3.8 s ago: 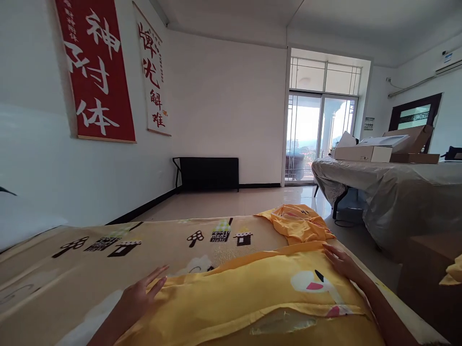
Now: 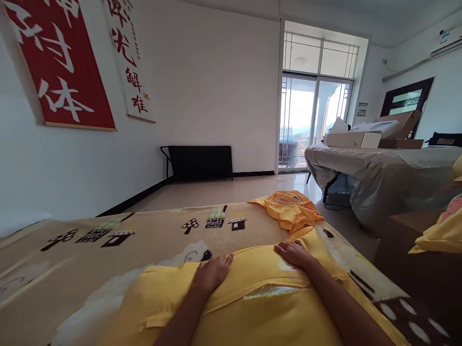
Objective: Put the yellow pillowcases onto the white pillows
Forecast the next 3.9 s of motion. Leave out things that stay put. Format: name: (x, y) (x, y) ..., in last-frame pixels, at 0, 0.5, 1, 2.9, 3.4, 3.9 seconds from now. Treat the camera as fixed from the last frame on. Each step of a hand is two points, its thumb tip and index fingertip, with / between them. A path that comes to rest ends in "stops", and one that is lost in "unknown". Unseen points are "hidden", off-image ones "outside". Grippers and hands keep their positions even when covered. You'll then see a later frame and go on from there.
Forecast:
right hand: (275, 247)/(274, 252) (309, 245)/(308, 239) (318, 236)/(320, 233) (252, 255)/(255, 258) (300, 246)/(297, 241) (313, 232)/(312, 222)

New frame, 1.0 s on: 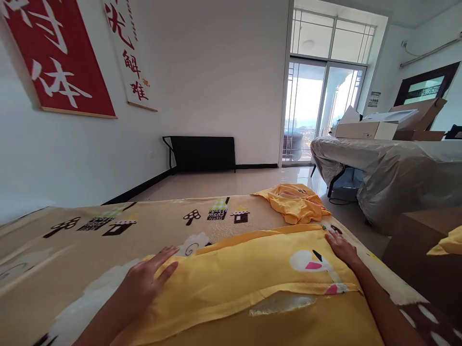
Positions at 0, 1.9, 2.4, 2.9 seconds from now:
pillow in yellow pillowcase: (253, 293) (248, 306) (246, 306) (253, 294)
left hand: (174, 267)/(178, 253) (248, 254)/(241, 258) (176, 272)/(180, 268) (166, 266)/(170, 247)
right hand: (326, 233)/(328, 229) (256, 251)/(259, 254) (306, 242)/(303, 237) (322, 229)/(321, 218)

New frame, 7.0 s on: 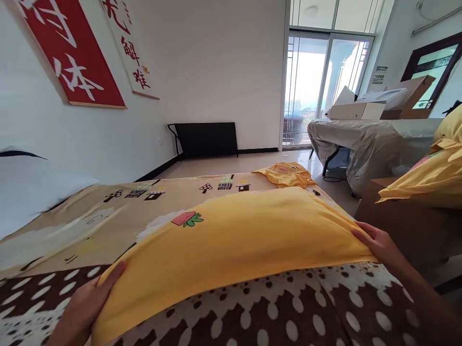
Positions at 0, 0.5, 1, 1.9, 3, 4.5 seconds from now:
pillow in yellow pillowcase: (242, 245) (243, 246) (249, 233) (245, 238) (244, 239) (251, 248)
right hand: (346, 233)/(343, 230) (285, 210)/(280, 204) (249, 202)/(251, 208) (295, 196)/(296, 194) (310, 205)/(311, 201) (329, 251)/(326, 236)

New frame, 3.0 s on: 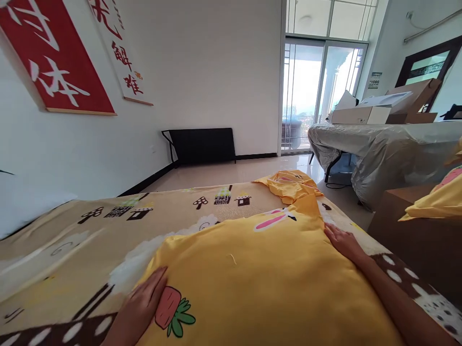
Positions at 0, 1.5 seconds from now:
pillow in yellow pillowcase: (249, 281) (261, 309)
left hand: (160, 283)/(167, 271) (199, 328)/(204, 318)
right hand: (328, 229)/(326, 222) (367, 304)/(357, 278)

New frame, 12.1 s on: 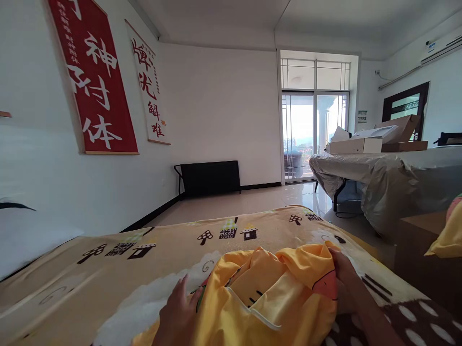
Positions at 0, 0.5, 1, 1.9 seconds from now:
empty yellow pillowcase: (263, 298) (255, 301) (270, 303) (266, 314)
left hand: (195, 288)/(190, 278) (157, 291)/(157, 296) (181, 288)/(187, 269) (196, 311)/(193, 310)

